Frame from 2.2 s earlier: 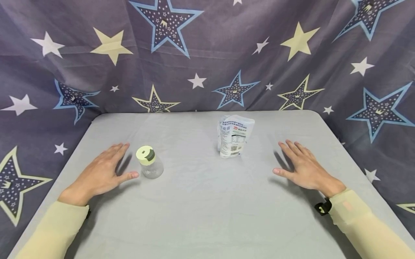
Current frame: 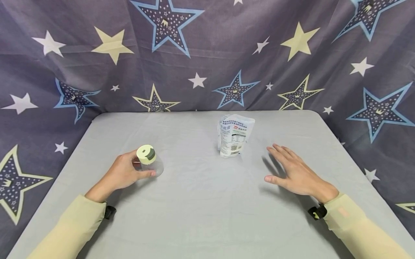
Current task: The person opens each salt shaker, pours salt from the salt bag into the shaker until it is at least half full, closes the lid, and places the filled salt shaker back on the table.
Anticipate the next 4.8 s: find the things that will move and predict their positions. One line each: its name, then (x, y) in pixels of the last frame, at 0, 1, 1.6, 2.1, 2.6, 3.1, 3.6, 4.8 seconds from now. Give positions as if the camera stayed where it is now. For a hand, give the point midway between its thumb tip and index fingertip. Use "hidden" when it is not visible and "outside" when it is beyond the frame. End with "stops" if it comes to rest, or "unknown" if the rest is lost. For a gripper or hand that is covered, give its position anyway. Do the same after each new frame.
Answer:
clear glass shaker jar: (152, 167) (157, 169) (165, 172) (171, 174) (175, 175) (180, 177) (183, 178) (196, 179)
pale green shaker lid: (146, 154) (153, 157) (162, 160) (169, 162) (173, 164) (177, 165) (181, 165) (194, 166)
left hand: (149, 164) (156, 167) (164, 170) (170, 172) (174, 173) (178, 175) (181, 175) (194, 176)

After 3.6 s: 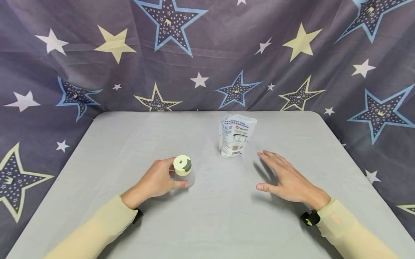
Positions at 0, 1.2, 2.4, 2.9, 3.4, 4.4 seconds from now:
clear glass shaker jar: (185, 178) (197, 179) (205, 180) (207, 180) stops
pale green shaker lid: (183, 165) (196, 166) (204, 167) (207, 168) (209, 169) (211, 170)
left hand: (182, 174) (195, 175) (203, 177) (204, 178) (206, 179) (209, 181)
right hand: (253, 169) (250, 170) (238, 172) (232, 172) (226, 173) (210, 171)

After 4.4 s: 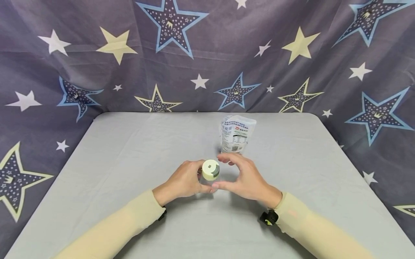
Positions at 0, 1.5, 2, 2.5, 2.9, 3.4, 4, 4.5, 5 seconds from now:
pale green shaker lid: (211, 170) (211, 169) (216, 170) (221, 170) (224, 171) stops
right hand: (210, 171) (201, 173) (206, 173) (211, 172) (214, 173) stops

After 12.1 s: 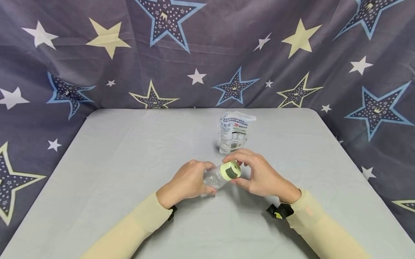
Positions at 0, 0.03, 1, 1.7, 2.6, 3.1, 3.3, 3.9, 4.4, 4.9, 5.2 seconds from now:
pale green shaker lid: (231, 170) (231, 170) (237, 166) (246, 162) (262, 166) (267, 171) (268, 173) (269, 177) (270, 178) stops
left hand: (211, 180) (211, 180) (210, 181) (208, 181) (205, 181) (203, 182) (203, 183) (203, 183) (203, 183) (203, 181) (205, 175)
right hand: (223, 171) (223, 171) (227, 167) (237, 164) (253, 168) (257, 173) (258, 175) (261, 179) (260, 180) (256, 177) (252, 172)

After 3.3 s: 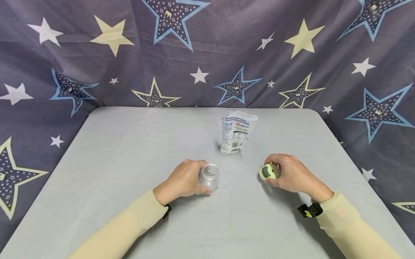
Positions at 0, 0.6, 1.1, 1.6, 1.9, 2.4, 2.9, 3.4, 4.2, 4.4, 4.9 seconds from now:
left hand: (204, 181) (204, 182) (205, 181) (205, 179) (206, 174) (208, 159) (213, 141) (224, 124) (237, 115) stops
right hand: (260, 174) (262, 178) (261, 180) (257, 176) (253, 172) (247, 167) (246, 161) (245, 156) (243, 154) (243, 153) (242, 149)

